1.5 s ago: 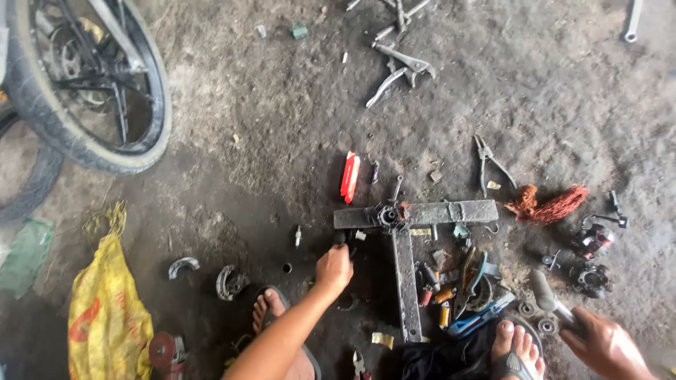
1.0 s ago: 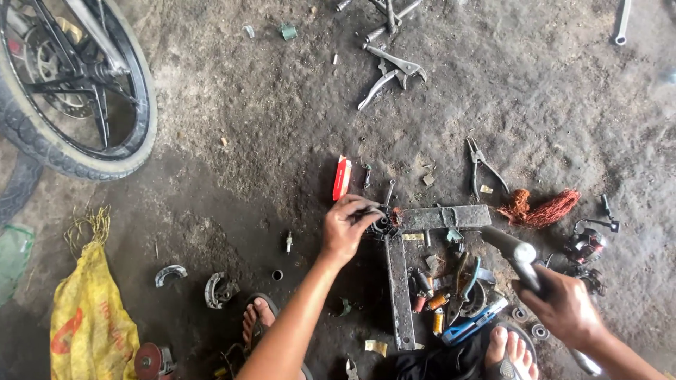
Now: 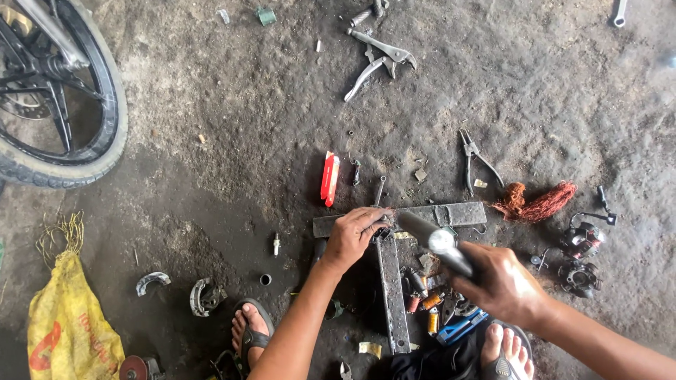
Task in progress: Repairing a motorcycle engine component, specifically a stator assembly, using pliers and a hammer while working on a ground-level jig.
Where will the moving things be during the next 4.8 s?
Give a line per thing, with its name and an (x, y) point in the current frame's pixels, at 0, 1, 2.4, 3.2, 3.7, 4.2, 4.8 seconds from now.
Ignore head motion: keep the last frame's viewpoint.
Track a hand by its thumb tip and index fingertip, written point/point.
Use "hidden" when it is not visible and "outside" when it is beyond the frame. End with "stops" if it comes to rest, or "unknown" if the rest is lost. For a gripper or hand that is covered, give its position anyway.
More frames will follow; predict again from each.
steel hammer with dark grip: (452, 256) (416, 252) (425, 255) (419, 252) (411, 240) (410, 230) (407, 229)
right hand: (449, 278)/(448, 266) (422, 268)/(431, 261) (427, 271)/(435, 266) (424, 271)/(429, 263) (418, 261)/(427, 250) (417, 253)/(428, 250) (412, 255)/(423, 244)

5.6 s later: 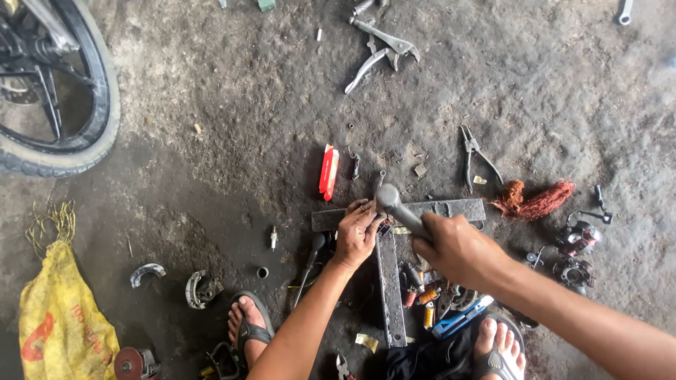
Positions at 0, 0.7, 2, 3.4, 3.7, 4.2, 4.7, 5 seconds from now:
steel hammer with dark grip: (407, 216) (405, 219) (415, 233) (433, 234) (425, 238) (406, 240) (415, 227) (416, 221)
right hand: (414, 241)/(427, 239) (412, 247)/(426, 241) (419, 258)/(430, 248) (436, 261)/(441, 253) (430, 263)/(439, 254) (412, 261)/(427, 252) (423, 249)/(430, 243) (422, 247)/(433, 241)

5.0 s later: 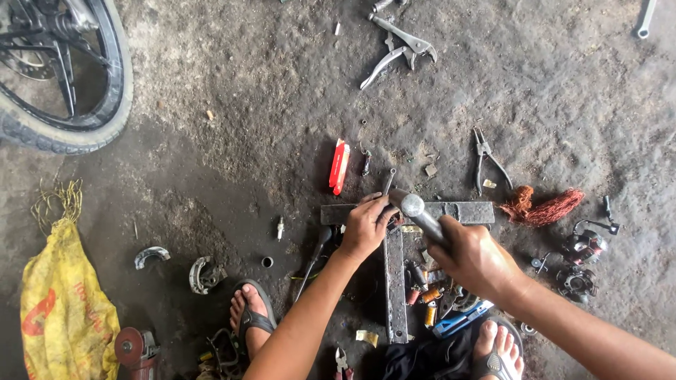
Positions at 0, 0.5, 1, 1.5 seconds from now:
steel hammer with dark grip: (427, 222) (429, 224) (426, 227) (434, 240)
right hand: (431, 247)/(442, 242) (435, 248)/(442, 244) (432, 253)/(441, 246) (440, 261)/(443, 255)

